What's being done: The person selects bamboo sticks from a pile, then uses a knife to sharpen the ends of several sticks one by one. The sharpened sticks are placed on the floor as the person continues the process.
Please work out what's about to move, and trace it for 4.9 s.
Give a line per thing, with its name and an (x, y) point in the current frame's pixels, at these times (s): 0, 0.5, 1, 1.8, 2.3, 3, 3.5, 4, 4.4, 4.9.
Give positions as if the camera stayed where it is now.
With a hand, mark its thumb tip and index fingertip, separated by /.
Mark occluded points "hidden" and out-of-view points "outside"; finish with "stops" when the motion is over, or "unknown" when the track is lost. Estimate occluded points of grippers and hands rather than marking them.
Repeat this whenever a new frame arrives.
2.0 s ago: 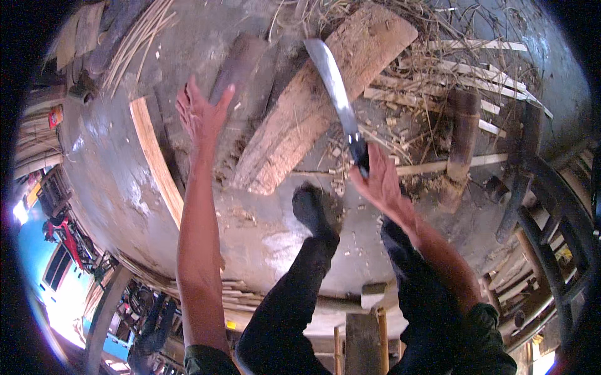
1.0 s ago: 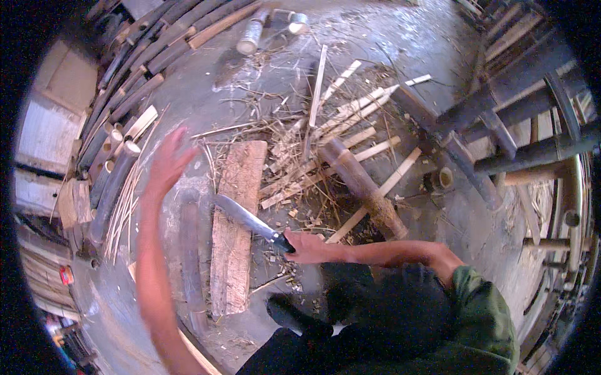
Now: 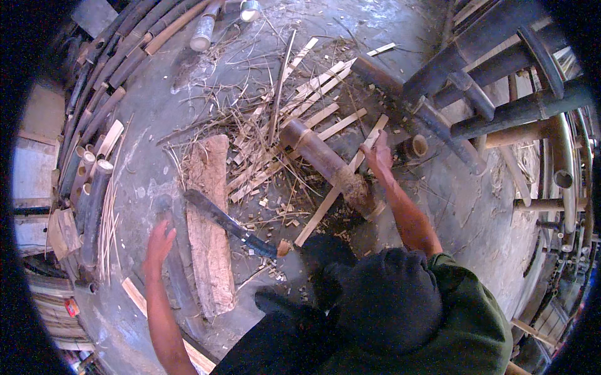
bundle of pale bamboo strips: (345, 178) (362, 141) (260, 117) (201, 186) (204, 182) (211, 173) (180, 166) (146, 251) (147, 252) (148, 206)
thick brown bamboo tube: (332, 169) (328, 161) (317, 182) (317, 182) (315, 188) (308, 204) stops
left hand: (173, 233)/(166, 223) (205, 202)/(201, 188) (296, 132)/(296, 125) (213, 182)/(218, 190) (213, 177)/(212, 185) (216, 166)/(218, 175) (191, 150)/(191, 154) (154, 241)/(153, 242) (153, 241)/(155, 243) (158, 200)/(159, 198)
right hand: (365, 145)/(379, 133) (382, 103)/(382, 98) (265, 44)/(255, 17) (333, 134)/(321, 126) (362, 122)/(360, 109) (457, 170)/(454, 179) (244, 183)/(248, 180) (343, 78)/(328, 64) (327, 64)/(320, 55) (407, 63)/(401, 54)

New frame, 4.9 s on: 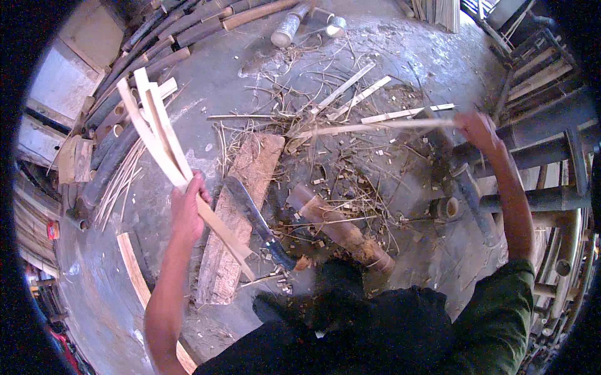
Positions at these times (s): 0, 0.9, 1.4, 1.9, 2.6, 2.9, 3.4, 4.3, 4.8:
bundle of pale bamboo strips: (183, 178) (222, 169) (178, 175) (136, 237) (142, 250) (141, 244) (150, 181) (132, 224) (140, 219)
left hand: (199, 176)/(199, 175) (239, 162)/(239, 167) (169, 146)/(170, 154) (118, 211)/(120, 216) (124, 226)/(126, 229) (126, 220)/(126, 224) (144, 150)/(145, 159) (169, 221)/(154, 208) (135, 205)/(141, 205)
right hand: (462, 129)/(459, 119) (419, 238)/(413, 250) (338, 218)/(333, 211) (392, 121)/(388, 112) (381, 101)/(375, 92) (380, 66)/(369, 59) outside (103, 201)/(105, 192) (192, 225)/(185, 191)

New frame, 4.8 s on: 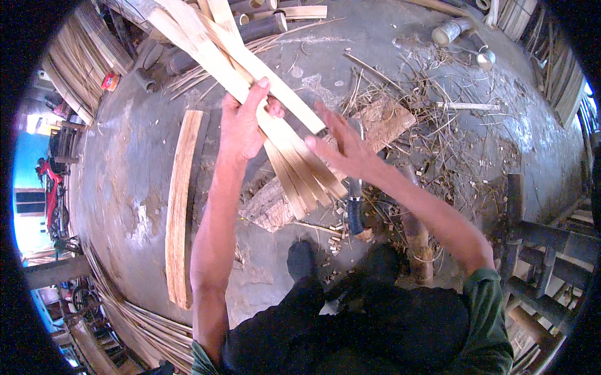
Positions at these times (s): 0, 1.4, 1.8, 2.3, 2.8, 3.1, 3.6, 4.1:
bundle of pale bamboo strips: (258, 98) (285, 141) (304, 149) (318, 159) (317, 155) (321, 158) stops
left hand: (268, 81)/(271, 86) (279, 106)/(285, 115) (296, 125)/(300, 122) (309, 154)/(314, 154) (303, 172)/(307, 171) (307, 176)/(312, 177) (320, 184)/(321, 182) (329, 185)/(328, 178)
right hand: (312, 137)/(319, 104) (324, 206)/(323, 189) (323, 211)/(318, 213) (328, 207)/(322, 210) (326, 214)/(323, 213) (325, 216)/(326, 208) (328, 204)/(334, 196) (344, 201)/(346, 191)

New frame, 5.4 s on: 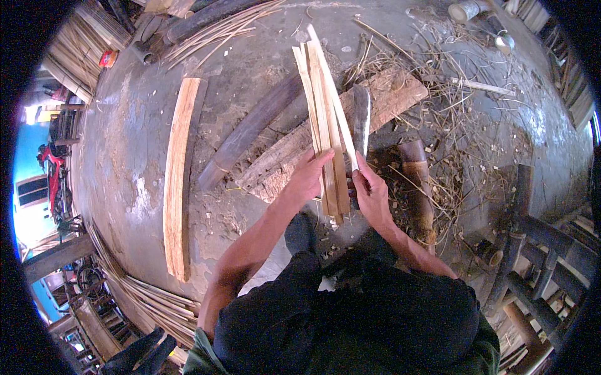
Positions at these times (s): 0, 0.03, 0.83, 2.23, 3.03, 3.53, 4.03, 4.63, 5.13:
machete with black handle: (362, 139) (362, 139) (362, 139) (362, 139) (362, 139) (362, 139) (362, 139) (365, 148) (420, 142)
bundle of pale bamboo strips: (328, 127) (328, 127) (325, 130) (490, 120) (489, 356) hidden hidden hidden hidden
left hand: (332, 151)/(337, 146) (331, 151)/(336, 146) (334, 150)/(333, 146) (397, 185)/(405, 174) (396, 159)/(398, 157) (392, 150)/(394, 147) (363, 136)/(364, 128) (304, 189)/(304, 182) (263, 136)/(250, 111)
right hand: (353, 176)/(355, 157) (353, 176)/(355, 157) (344, 176)/(342, 189) (442, 247)/(448, 236) (449, 329)/(444, 328) outside outside (357, 197)/(372, 164) (405, 179)/(425, 162)

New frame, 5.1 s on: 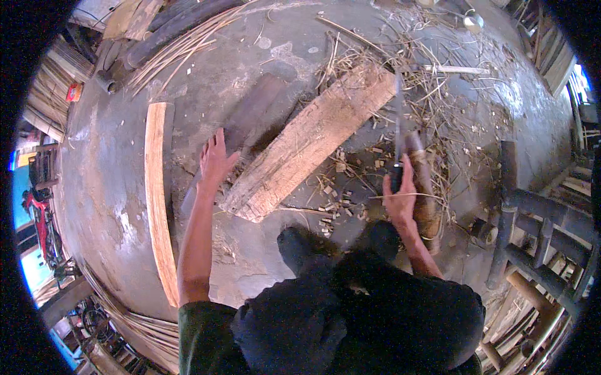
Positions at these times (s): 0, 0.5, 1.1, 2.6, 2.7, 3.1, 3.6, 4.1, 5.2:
machete with black handle: (398, 136) (401, 162) (361, 139) outside outside (248, 13) outside (238, 5) (292, 11)
dark split bamboo section: (239, 127) (154, 99) (142, 102) (237, 51) (243, 49) (243, 60) (239, 64) (220, 40) (267, 77)
left hand: (235, 154)/(218, 130) (135, 96)/(173, 73) (105, 108)/(137, 69) (249, 78)/(233, 81) (256, 77)/(238, 79) (253, 85)/(229, 98) (244, 67)/(229, 55) (194, 7)/(181, 8) outside
right hand: (388, 176)/(406, 155) (398, 181)/(410, 157) (364, 182)/(371, 160) (353, 110)/(291, 47) (362, 107)/(303, 45) (384, 79)/(312, 46) (291, 58)/outside (279, 71)/(294, 70) (305, 41)/(314, 25)

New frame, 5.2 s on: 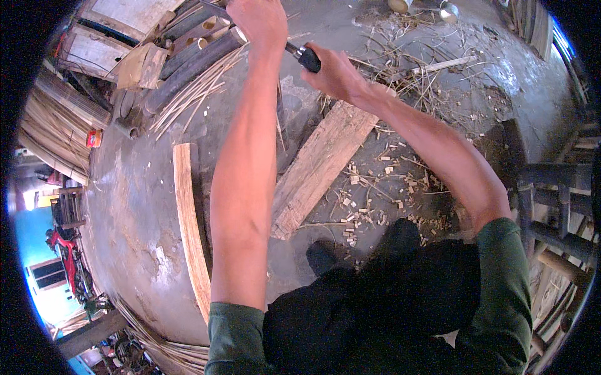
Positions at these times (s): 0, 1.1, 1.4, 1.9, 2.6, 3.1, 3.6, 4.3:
machete with black handle: (289, 48) (294, 62) (220, 80) (223, 111) (220, 92) (294, 70) (380, 75) (385, 119)
dark split bamboo section: (280, 108) (210, 110) (221, 111) (238, 113) (227, 112) (257, 44) (359, 47) (353, 43)
left hand: outside (172, 80)/(181, 78) (223, 101)/(224, 92) (247, 109)/(238, 118) (166, 52)/(165, 47) outside outside outside
right hand: (306, 72)/(310, 57) (347, 121)/(337, 94) (331, 150)/(287, 85) (321, 175)/(280, 106) (297, 161)/(270, 102) (343, 110)/(319, 68) (406, 120)/(412, 93) (404, 163)/(406, 147)

